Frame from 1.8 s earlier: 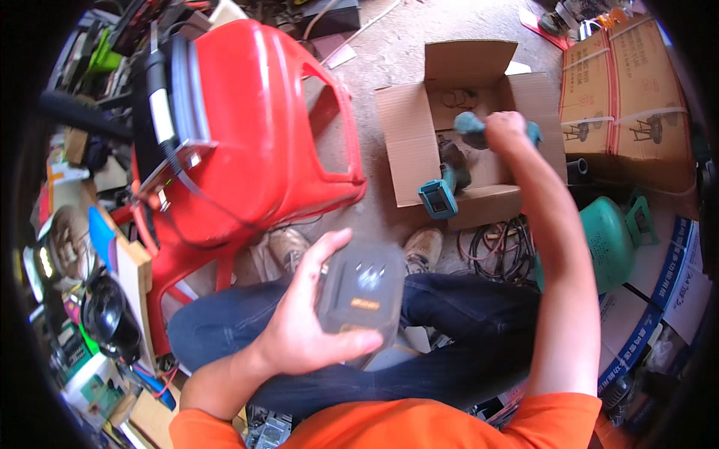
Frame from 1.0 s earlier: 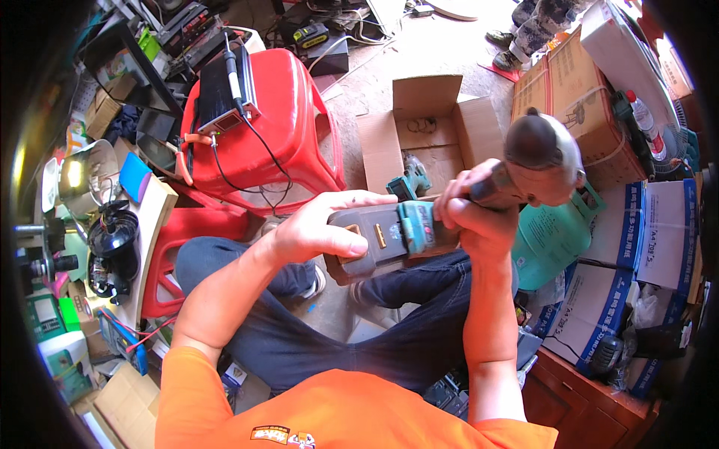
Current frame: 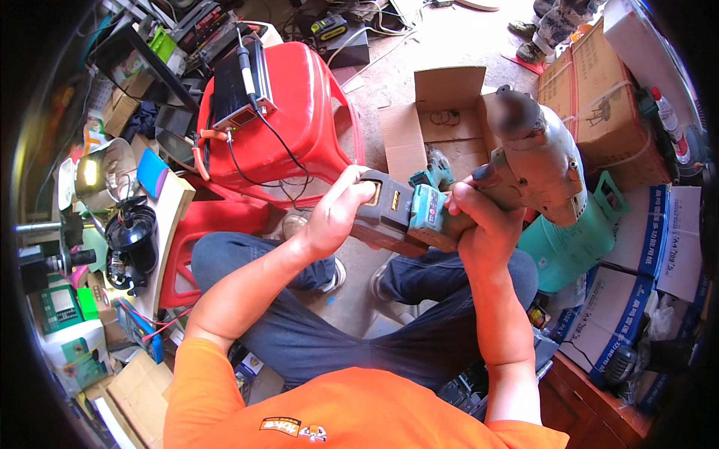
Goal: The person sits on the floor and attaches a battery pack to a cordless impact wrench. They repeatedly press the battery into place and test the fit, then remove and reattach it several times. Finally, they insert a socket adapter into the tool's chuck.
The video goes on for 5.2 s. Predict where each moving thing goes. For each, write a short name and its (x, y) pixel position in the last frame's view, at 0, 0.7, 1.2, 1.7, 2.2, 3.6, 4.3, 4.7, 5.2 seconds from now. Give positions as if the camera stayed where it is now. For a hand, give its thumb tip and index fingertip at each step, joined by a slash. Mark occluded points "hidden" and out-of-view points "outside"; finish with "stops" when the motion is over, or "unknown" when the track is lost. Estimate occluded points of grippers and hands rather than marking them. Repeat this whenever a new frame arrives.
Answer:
black battery pack: (385, 213) (401, 231) (398, 235) (399, 241) (401, 240) (372, 246) stops
teal and silver impact wrench: (515, 185) (520, 175) (494, 171) (492, 175) (486, 165) (408, 156) (407, 158) (443, 153) (442, 150)
left hand: (372, 187)/(387, 186) (331, 157)/(366, 134) (398, 263)/(402, 190) (400, 265)/(400, 196) (401, 265)/(397, 197) (331, 193)/(352, 190) (342, 199)/(360, 194) (350, 203)/(367, 194) (353, 210)/(363, 191)
right hand: (460, 191)/(476, 177) (498, 171)/(480, 149) (473, 174)/(457, 160) (460, 181)/(452, 165) (458, 178)/(454, 152) (380, 171)/(390, 148) (378, 179)/(386, 158) (409, 166)/(411, 141) (415, 153)/(408, 135)

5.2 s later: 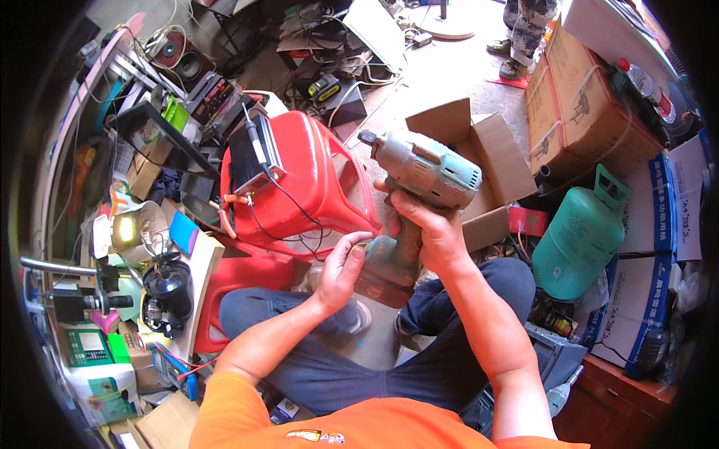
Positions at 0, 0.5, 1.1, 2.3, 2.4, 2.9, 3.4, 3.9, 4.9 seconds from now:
black battery pack: (382, 281) (386, 279) (385, 281) (386, 280) (386, 280) (387, 280) (391, 274) (369, 248) (373, 241)
teal and silver impact wrench: (421, 189) (426, 191) (427, 193) (427, 196) (427, 197) (429, 196) (427, 198) (427, 273) (412, 338)
left hand: (360, 252)/(369, 236) (364, 253)/(373, 239) (363, 252)/(374, 238) (362, 255)/(373, 238) (363, 255)/(373, 238) (364, 256)/(373, 237) (373, 258)/(374, 233) (388, 269)/(378, 223) (388, 282)/(378, 223)
right hand: (398, 196)/(393, 182) (400, 203)/(395, 192) (401, 215)/(395, 191) (400, 222)/(393, 196) (399, 222)/(393, 196) (400, 223)/(393, 196) (397, 239)/(392, 212) (400, 303)/(392, 246) (397, 331)/(410, 307)

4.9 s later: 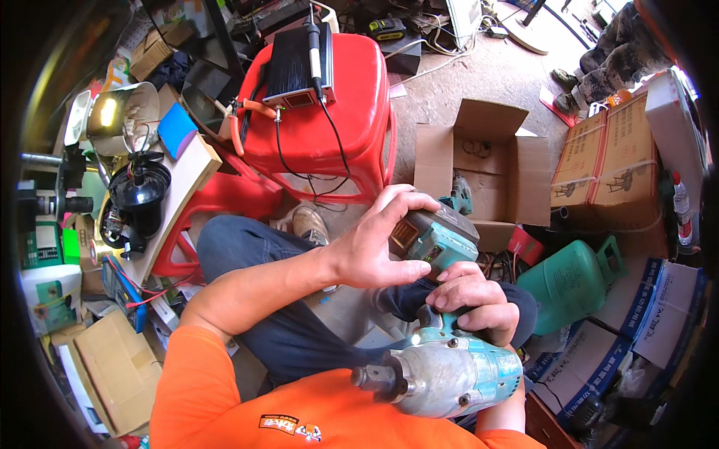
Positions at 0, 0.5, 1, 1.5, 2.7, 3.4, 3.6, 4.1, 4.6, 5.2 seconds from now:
black battery pack: (430, 228) (425, 229) (421, 232) (424, 236) (421, 259) (424, 246) stops
teal and silver impact wrench: (452, 354) (457, 352) (454, 348) (457, 354) (495, 252) (503, 273) (508, 275) (511, 263) (506, 268) (505, 266)
left hand: (418, 272)/(434, 206) (417, 262)/(429, 203) (417, 269)/(428, 206) (419, 276)/(432, 211) (429, 262)/(422, 226) (428, 259)/(422, 210) (431, 263)/(426, 211) (433, 268)/(426, 216) stops
right hand: (434, 340)/(462, 322) (420, 334)/(465, 317) (443, 332)/(466, 314) (433, 340)/(462, 324) (451, 266)/(466, 228) (461, 274)/(472, 236) (464, 277)/(477, 239) (465, 275)/(480, 238) (444, 272)/(462, 244) (461, 285)/(472, 245)

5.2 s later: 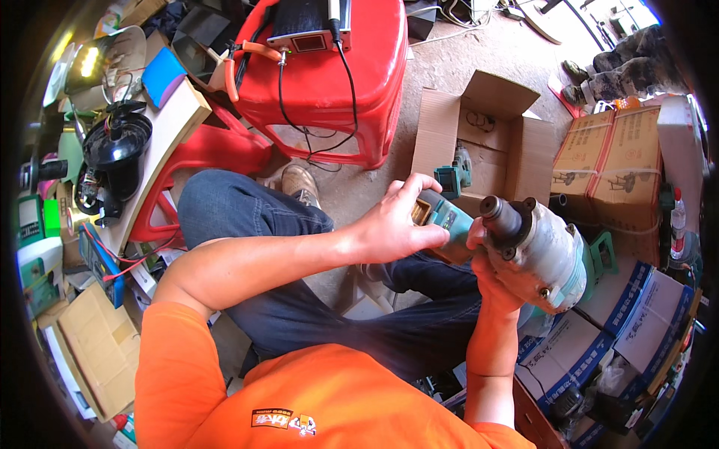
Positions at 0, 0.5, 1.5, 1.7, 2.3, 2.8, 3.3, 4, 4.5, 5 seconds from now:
black battery pack: (434, 221) (431, 221) (433, 222) (430, 225) (442, 244) (445, 251) (448, 244) (478, 241) (485, 229) (502, 165)
teal and silver impact wrench: (524, 249) (520, 247) (526, 245) (527, 228) (535, 190) (549, 190) (552, 177) (574, 179) (581, 192) (592, 173)
left hand: (437, 239)/(432, 188) (439, 235)/(431, 191) (442, 241)/(432, 187) (441, 248)/(430, 190) (452, 246)/(450, 200) (439, 253)/(442, 197) (452, 227)/(442, 186) (489, 224)/(476, 186) (493, 229)/(499, 178) (544, 104)/(537, 123)
right hand: (477, 264)/(491, 223) (475, 262)/(489, 216) (482, 256)/(503, 198) (486, 249)/(505, 191) (541, 186)/(518, 166) (535, 188)/(516, 186) (520, 176)/(512, 181) (545, 177)/(536, 196) (557, 186)/(548, 201) (581, 151)/(572, 158)

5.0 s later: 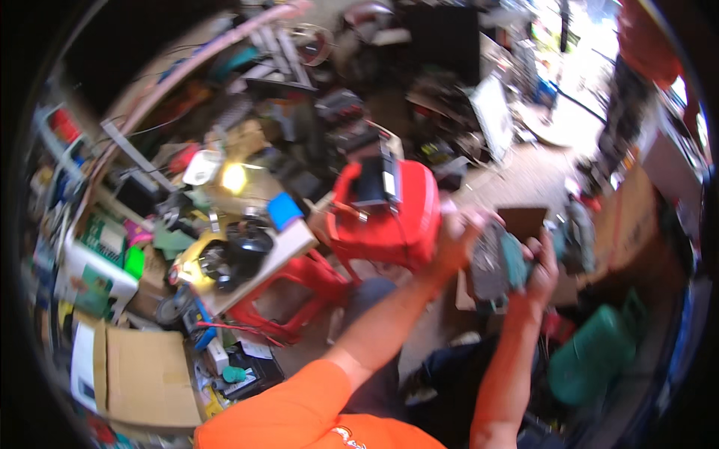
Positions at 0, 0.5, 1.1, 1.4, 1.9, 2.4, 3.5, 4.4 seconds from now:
black battery pack: (488, 264) (477, 266) (488, 281) (481, 323) (460, 325) (463, 337) (440, 323) (444, 365)
teal and silver impact wrench: (562, 245) (565, 250) (571, 249) (569, 260) (547, 290) (551, 289) (594, 311) (625, 180)
left hand: (490, 218)/(500, 230) (479, 225)/(487, 224) (492, 232)/(496, 241) (470, 329)/(478, 285) (452, 350)/(457, 305) (458, 350)/(456, 315) (428, 340)/(439, 303) (430, 384)/(451, 353)
right hand: (548, 234)/(543, 243) (541, 239)/(539, 242) (546, 242)/(545, 240) (540, 272)/(539, 258) (508, 297)/(515, 285) (516, 301)/(517, 297) (574, 317)/(570, 337) (614, 173)/(615, 183)

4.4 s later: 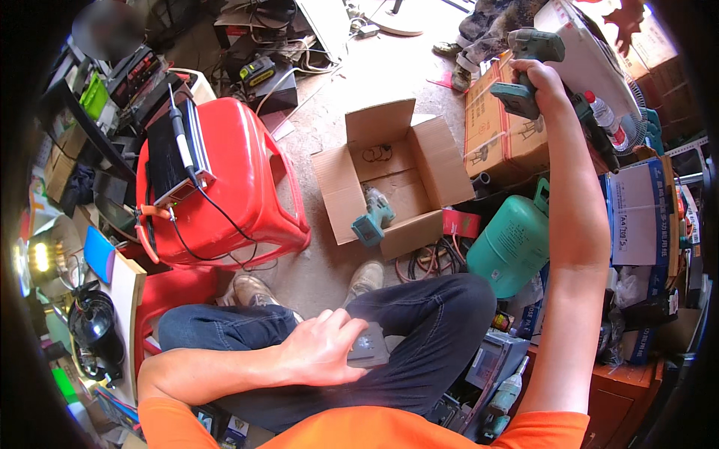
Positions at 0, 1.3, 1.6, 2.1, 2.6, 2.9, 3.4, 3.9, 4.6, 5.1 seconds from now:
black battery pack: (364, 345) (332, 318) (314, 292) (325, 259) (346, 276) (341, 278) (344, 290) (342, 289) (335, 279) (354, 289)
worn teal and gray impact wrench: (375, 217) (375, 217) (374, 217) (445, 148) (462, 266) (471, 265) (487, 249) (467, 244) (457, 244) (467, 234)
left hand: (362, 372)/(363, 326) (338, 335)/(321, 295) (319, 318)/(298, 273) (325, 291)/(313, 234) (345, 307)/(352, 224) (341, 308)/(346, 226) (336, 278)/(342, 212) (334, 231)/(356, 242) (331, 205)/(354, 221) (363, 286)/(348, 241)
right hand: (511, 59)/(514, 70) (399, 185)/(402, 195) (367, 219)/(370, 225) (421, 165)/(429, 155) (406, 237)/(419, 213) (406, 246)/(418, 228) (408, 251)/(416, 244) (395, 252)/(402, 236) (399, 229)/(391, 191) (406, 222)/(396, 210)

